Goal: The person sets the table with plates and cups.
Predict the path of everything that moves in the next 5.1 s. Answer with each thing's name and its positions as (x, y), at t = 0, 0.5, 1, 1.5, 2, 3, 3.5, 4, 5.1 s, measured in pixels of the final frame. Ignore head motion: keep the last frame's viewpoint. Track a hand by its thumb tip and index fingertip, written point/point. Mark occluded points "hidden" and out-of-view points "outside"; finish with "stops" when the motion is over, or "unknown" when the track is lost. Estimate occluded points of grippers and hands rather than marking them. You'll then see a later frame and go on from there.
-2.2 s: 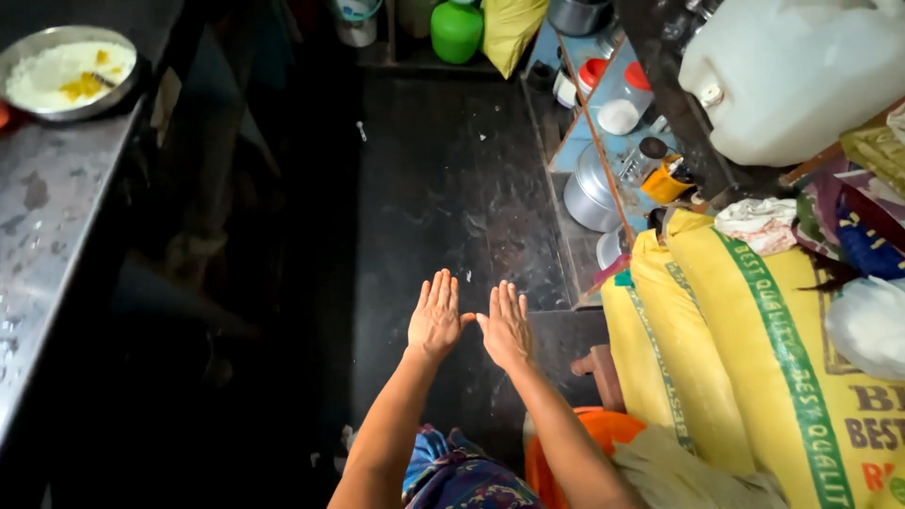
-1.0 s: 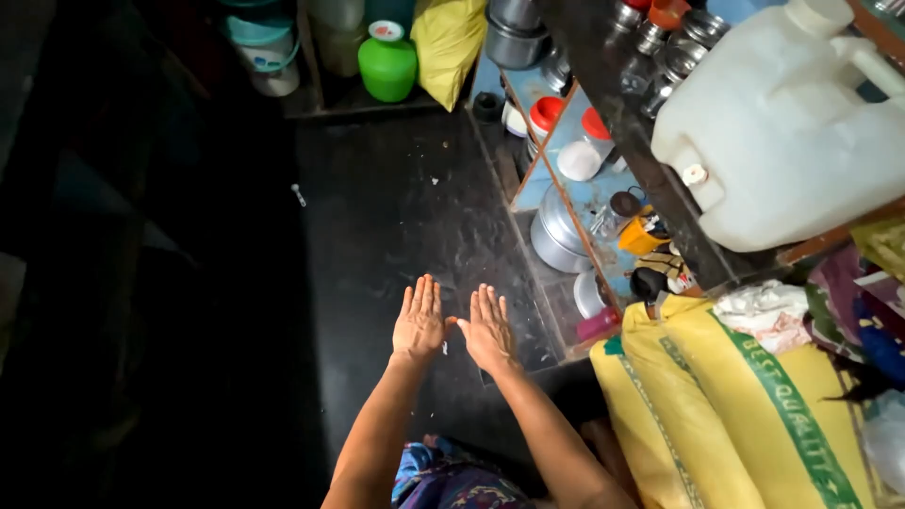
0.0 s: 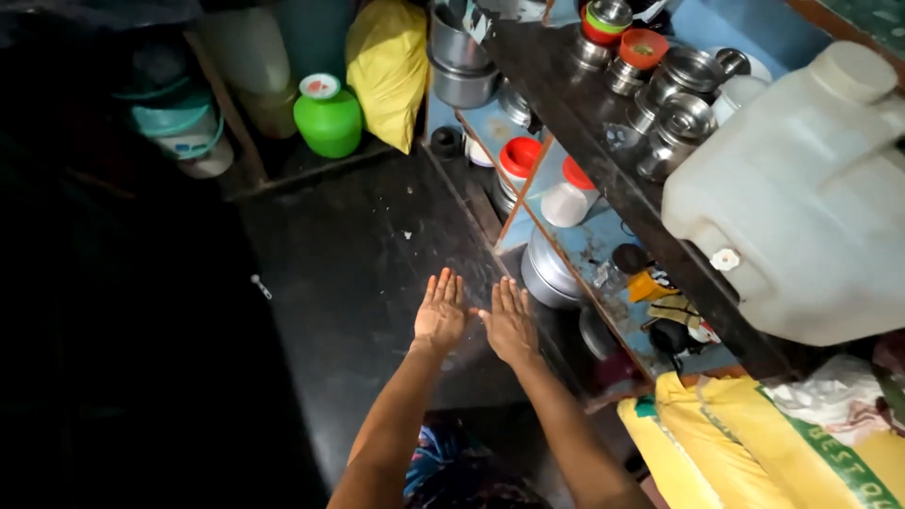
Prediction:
steel tumbler: hidden hidden hidden hidden hidden hidden hidden outside (813, 13)
left hand: (476, 310)/(458, 275) (490, 244)/(486, 213) (536, 168)/(535, 135) (630, 80)/(633, 39) outside outside outside outside outside
right hand: (480, 313)/(497, 284) (496, 247)/(510, 223) (540, 168)/(562, 147) (630, 79)/(660, 59) outside outside outside outside outside

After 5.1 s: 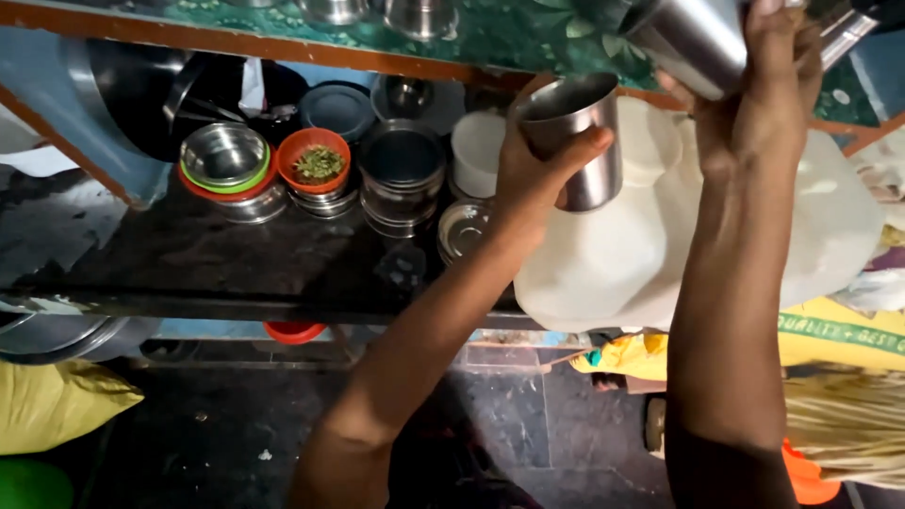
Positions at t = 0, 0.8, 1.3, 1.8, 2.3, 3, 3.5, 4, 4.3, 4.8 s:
steel tumbler: (693, 40) outside outside outside outside outside outside outside outside outside
steel tumbler: (577, 141) (808, 344) outside outside outside outside outside outside outside outside
left hand: (600, 143)/(555, 79) (850, 368)/(792, 272) outside outside outside outside outside outside outside outside
right hand: outside (880, 350)/(893, 308) outside outside outside outside outside outside outside outside

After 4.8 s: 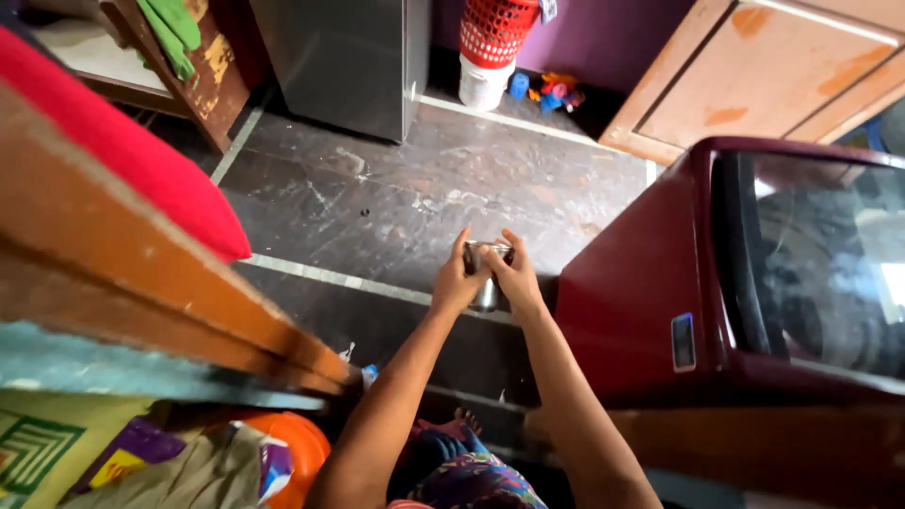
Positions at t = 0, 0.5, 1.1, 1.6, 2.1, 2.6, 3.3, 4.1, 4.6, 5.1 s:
steel tumbler: (485, 260) (488, 209) (441, 135) (378, 99) (322, 58) (282, 54) outside outside outside outside
steel tumbler: (485, 293) (495, 231) (450, 151) (390, 112) (335, 65) (293, 54) hidden hidden hidden hidden
left hand: (493, 266)/(464, 227) (494, 191)/(475, 195) (426, 117)/(428, 133) (360, 84)/(366, 102) (301, 44)/(311, 64) (258, 46)/(272, 61) outside outside outside outside
right hand: (486, 249)/(503, 230) (491, 191)/(497, 178) (438, 124)/(441, 120) (381, 91)/(380, 97) (323, 45)/(323, 56) (276, 33)/(275, 45) (149, 16)/outside outside outside outside

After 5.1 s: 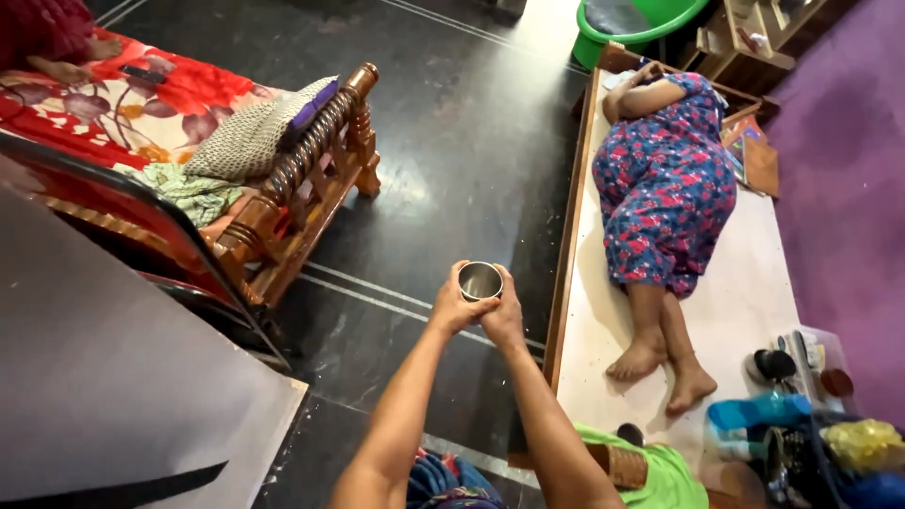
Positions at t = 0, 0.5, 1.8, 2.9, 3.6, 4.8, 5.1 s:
steel tumbler: (479, 281) (486, 233) (481, 142) (480, 69) (473, 30) outside outside
left hand: (498, 303)/(466, 262) (503, 248)/(473, 218) (496, 154)/(470, 130) (492, 79)/(469, 61) (484, 39)/(461, 23) outside outside
right hand: (478, 299)/(496, 265) (487, 248)/(498, 216) (478, 154)/(492, 125) (480, 80)/(489, 55) (471, 40)/(480, 16) outside outside

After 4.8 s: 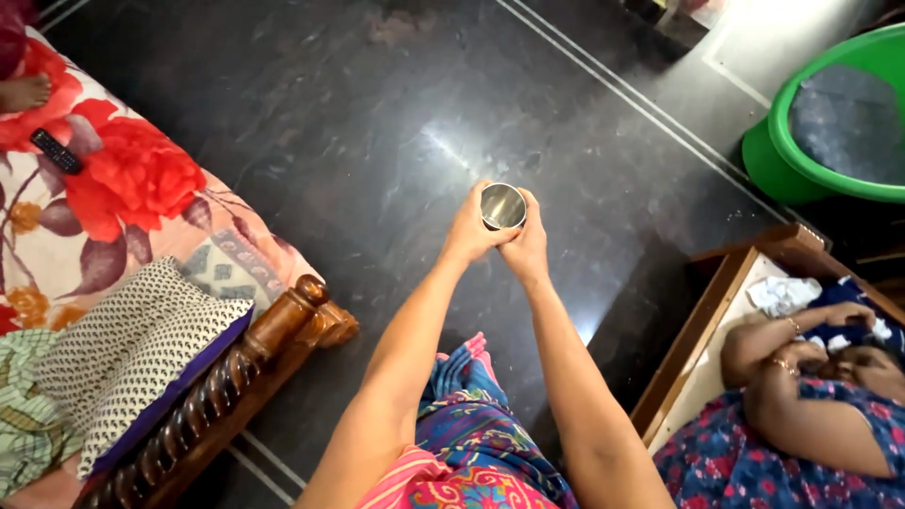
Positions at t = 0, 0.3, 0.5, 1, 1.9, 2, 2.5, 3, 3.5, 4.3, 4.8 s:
steel tumbler: (502, 206) (500, 154) (495, 108) (489, 29) outside outside outside outside outside outside outside
left hand: (518, 232)/(488, 181) (516, 178)/(485, 129) (511, 130)/(480, 85) (504, 54)/(475, 11) outside outside outside outside outside outside outside
right hand: (491, 228)/(520, 189) (491, 173)/(518, 134) (488, 128)/(514, 87) (482, 48)/(504, 7) outside outside outside outside outside outside outside

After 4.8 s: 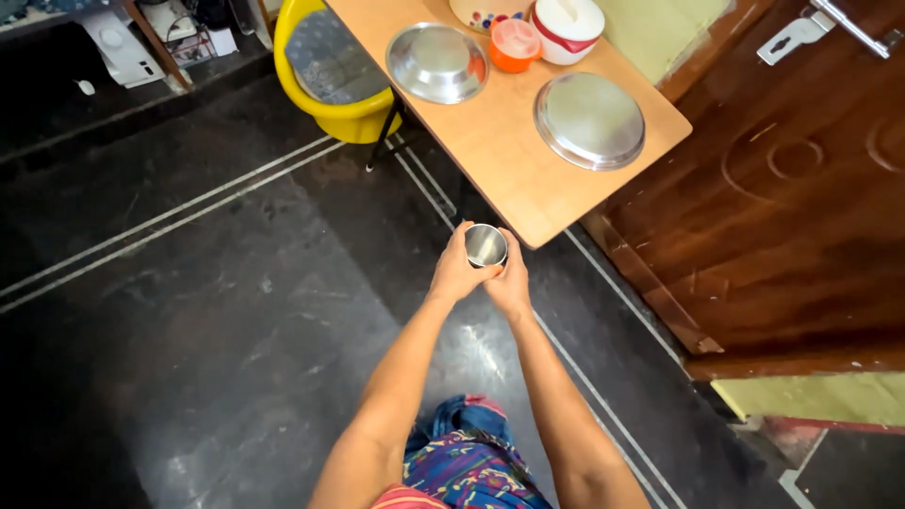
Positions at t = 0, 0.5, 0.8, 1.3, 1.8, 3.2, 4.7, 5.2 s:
steel tumbler: (484, 246) (493, 179) (509, 138) (510, 100) (494, 45) (464, 35) outside outside
steel tumbler: hidden hidden hidden (518, 136) (504, 101) (515, 81) (530, 83) (530, 83)
left hand: (499, 269)/(468, 221) (508, 200)/(477, 154) (524, 157)/(496, 116) (526, 108)/(495, 78) (509, 54)/(482, 30) (481, 36)/(446, 21) (456, 127)/(459, 115) (459, 127)/(463, 113)
right hand: (482, 266)/(500, 229) (488, 199)/(507, 164) (499, 165)/(521, 127) (499, 129)/(513, 106) (489, 96)/(510, 72) (516, 77)/(521, 42) outside outside

